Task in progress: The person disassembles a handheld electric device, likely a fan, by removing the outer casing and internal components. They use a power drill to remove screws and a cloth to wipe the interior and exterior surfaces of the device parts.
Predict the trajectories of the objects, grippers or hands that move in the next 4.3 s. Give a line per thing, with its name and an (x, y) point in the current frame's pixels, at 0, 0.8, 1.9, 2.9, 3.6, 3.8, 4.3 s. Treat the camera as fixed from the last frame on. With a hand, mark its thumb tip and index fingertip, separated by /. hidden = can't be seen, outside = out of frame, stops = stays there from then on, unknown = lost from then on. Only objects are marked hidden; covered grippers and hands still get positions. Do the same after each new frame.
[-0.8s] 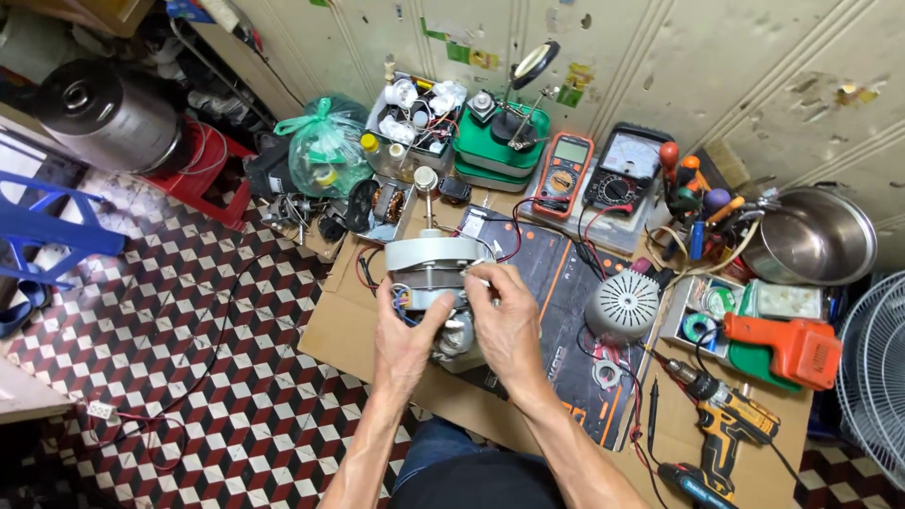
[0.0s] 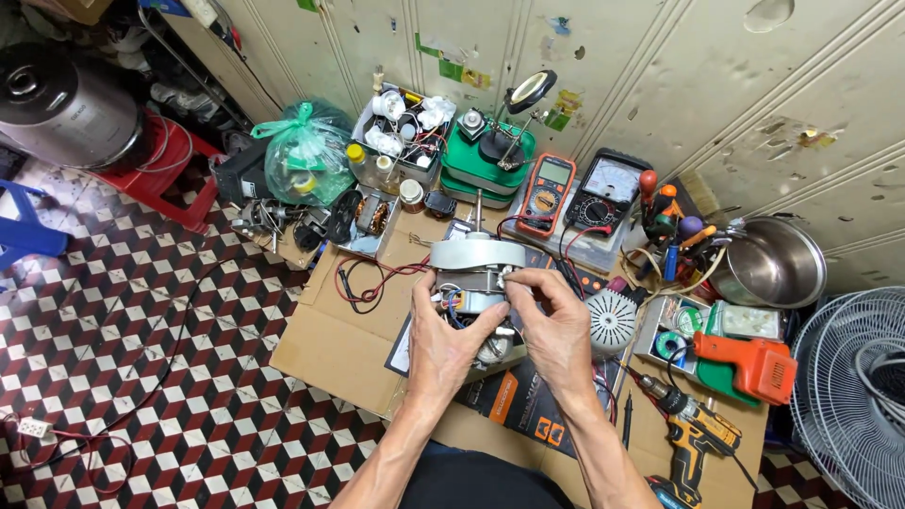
fan motor with beige plastic neck: (475, 290) (459, 292) (404, 310) (411, 298) (411, 296) (408, 298) (407, 321)
crumpled white wiping cloth: (506, 280) (491, 287) (463, 305) hidden (475, 295) (486, 299) (472, 325)
left hand: (502, 309)/(432, 269) (475, 308)/(417, 274) (396, 325)/(357, 310) (415, 311)/(368, 303) (412, 311)/(366, 304) (401, 313)/(361, 306) (383, 309)/(386, 314)
right hand: (509, 288)/(508, 279) (498, 283)/(494, 277) (463, 308)/(463, 299) (446, 299)/(443, 281) (469, 299)/(467, 295) (484, 302)/(476, 301) (471, 332)/(465, 317)

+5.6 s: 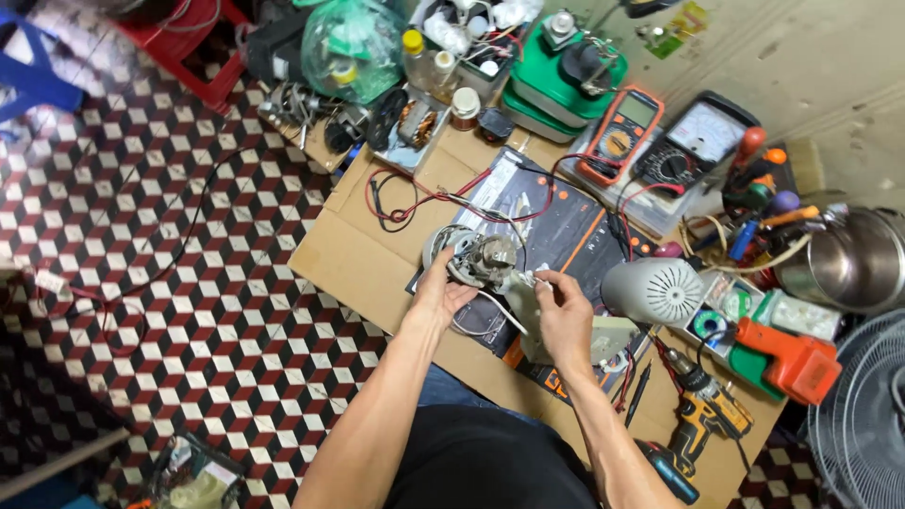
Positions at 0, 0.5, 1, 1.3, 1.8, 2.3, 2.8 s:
fan motor with beige plastic neck: (481, 269) (484, 239) (511, 215) stops
crumpled white wiping cloth: (534, 279) (541, 262) (604, 263) (603, 266) (558, 257) (511, 240) (442, 231)
left hand: (450, 246)/(464, 259) (446, 259)/(426, 234) (475, 256)/(480, 212) (473, 243)/(474, 201) (537, 266)/(563, 239) (493, 250)/(507, 230) (420, 230)/(435, 224)
right hand: (540, 285)/(540, 276) (540, 277)/(542, 265) (601, 278)/(604, 271) (611, 280)/(612, 269) (566, 268)/(559, 254) (521, 247)/(517, 243) (464, 219)/(461, 218)

